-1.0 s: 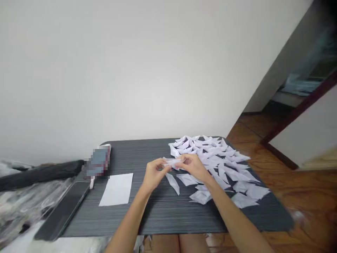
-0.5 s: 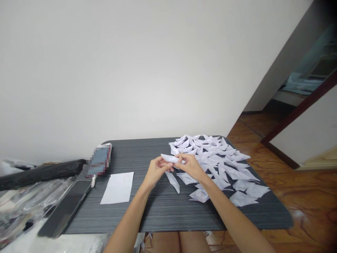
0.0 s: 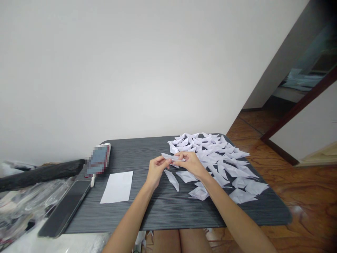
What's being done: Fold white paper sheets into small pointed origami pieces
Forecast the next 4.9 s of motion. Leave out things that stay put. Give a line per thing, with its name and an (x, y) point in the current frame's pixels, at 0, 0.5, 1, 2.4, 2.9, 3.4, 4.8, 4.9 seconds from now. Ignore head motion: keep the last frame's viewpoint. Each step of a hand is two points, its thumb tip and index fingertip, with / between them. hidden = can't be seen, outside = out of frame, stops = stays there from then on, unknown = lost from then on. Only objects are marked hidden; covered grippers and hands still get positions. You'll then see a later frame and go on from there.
folded white paper boat: (171, 157) (172, 157) (169, 159) (169, 158) (170, 159) (171, 159) (161, 147) (162, 148)
left hand: (171, 160)/(173, 160) (171, 159)/(171, 162) (172, 160)/(171, 160) (173, 162)/(171, 160) (171, 159)/(171, 169) (168, 157)/(171, 166) (155, 149)/(156, 153) (157, 149)/(158, 154)
right hand: (173, 163)/(181, 164) (173, 162)/(181, 159) (173, 159)/(175, 156) (176, 153)/(174, 159) (172, 160)/(172, 163) (175, 157)/(175, 165) (197, 147)/(191, 146) (204, 147)/(198, 147)

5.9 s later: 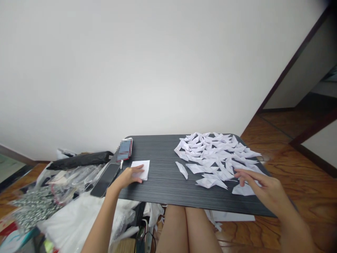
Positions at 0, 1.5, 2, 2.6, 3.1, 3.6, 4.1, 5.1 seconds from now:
white paper sheet: (140, 170) (183, 151) (182, 154) (184, 160) stops
left hand: (143, 181)/(146, 171) (177, 147)/(181, 149) (186, 151)/(189, 148) (183, 152)/(186, 151) (184, 153)/(187, 152) (182, 151)/(185, 150) (179, 148)/(181, 149) (179, 151)/(184, 145)
right hand: (242, 177)/(236, 175) (191, 145)/(188, 147) (190, 146)/(189, 147) (187, 150)/(188, 151) (187, 151)/(188, 152) (187, 149)/(188, 152) (183, 154)/(182, 156) (183, 153)/(186, 160)

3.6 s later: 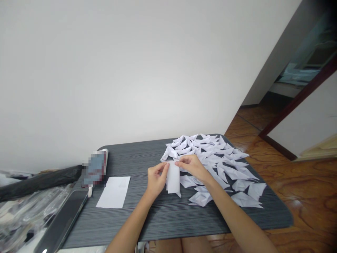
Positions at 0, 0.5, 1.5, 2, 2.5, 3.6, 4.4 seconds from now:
white paper sheet: (173, 177) (170, 176) (171, 180) (144, 163) (174, 160) (174, 166) (176, 169)
left hand: (169, 166)/(173, 164) (165, 162)/(168, 162) (165, 169)/(171, 161) (138, 157)/(140, 160) (146, 152)/(149, 157) (166, 162)/(167, 162) (170, 163)/(172, 165)
right hand: (175, 163)/(176, 166) (171, 171)/(170, 172) (171, 169)/(175, 178) (182, 163)/(180, 168) (179, 150)/(183, 157) (177, 162)/(172, 162) (179, 163)/(174, 168)

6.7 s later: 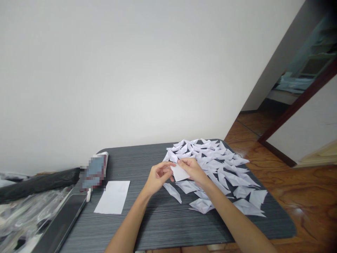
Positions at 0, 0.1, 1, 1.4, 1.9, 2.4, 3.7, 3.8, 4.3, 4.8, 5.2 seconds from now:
left hand: (175, 172)/(176, 168) (174, 172)/(174, 170) (173, 171)/(172, 168) (174, 169)/(175, 170) (174, 168)/(172, 161) (170, 174)/(177, 169) (172, 172)/(173, 178) (172, 170)/(173, 170) (171, 169)/(173, 173) (172, 172)/(173, 175) (173, 174)/(175, 176)
right hand: (176, 161)/(177, 169) (176, 162)/(177, 170) (177, 164)/(182, 167) (177, 162)/(183, 164) (174, 168)/(172, 156) (178, 171)/(174, 166) (174, 171)/(172, 175) (174, 170)/(169, 170) (179, 174)/(171, 171) (183, 177)/(174, 177) (183, 175)/(175, 179)

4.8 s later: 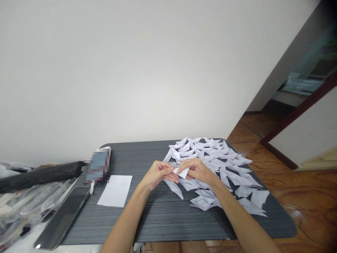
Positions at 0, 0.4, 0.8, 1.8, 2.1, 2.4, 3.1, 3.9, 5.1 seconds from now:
white paper sheet: (182, 172) (183, 172) (183, 171) (181, 169) (180, 171) (178, 166) (175, 157) (175, 165) (174, 162)
left hand: (175, 168)/(176, 171) (177, 170)/(178, 172) (177, 170)/(178, 171) (178, 170)/(180, 173) (177, 168)/(176, 177) (177, 165)/(178, 167) (169, 159)/(171, 159) (172, 166)/(178, 165) (178, 168)/(174, 163)
right hand: (186, 173)/(178, 174) (186, 172)/(178, 175) (186, 172)/(178, 175) (180, 167)/(181, 171) (179, 165)/(181, 173) (179, 164)/(177, 162) (176, 164)/(175, 158) (174, 170)/(174, 166) (176, 166)/(176, 164)

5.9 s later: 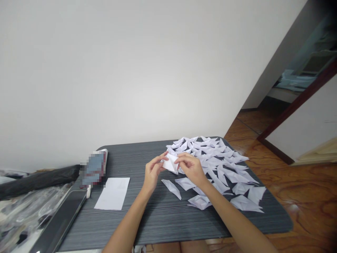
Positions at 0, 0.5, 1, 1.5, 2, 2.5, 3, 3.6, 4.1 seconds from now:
white paper sheet: (171, 164) (172, 168) (171, 171) (172, 166) (174, 166) (174, 168) (173, 168) (169, 162) (172, 164)
left hand: (163, 161)/(168, 161) (170, 163)/(170, 161) (165, 162)/(167, 170) (173, 169)/(171, 154) (174, 174)/(178, 165) (175, 174)/(178, 167) (173, 172)/(178, 168) (169, 167)/(172, 162) (170, 168)/(173, 162)
right hand: (179, 162)/(174, 165) (175, 165)/(172, 161) (173, 165)/(173, 168) (175, 159)/(176, 162) (176, 159)/(176, 159) (176, 160)/(176, 160) (175, 161)/(174, 160) (170, 172)/(168, 154) (174, 164)/(173, 163)

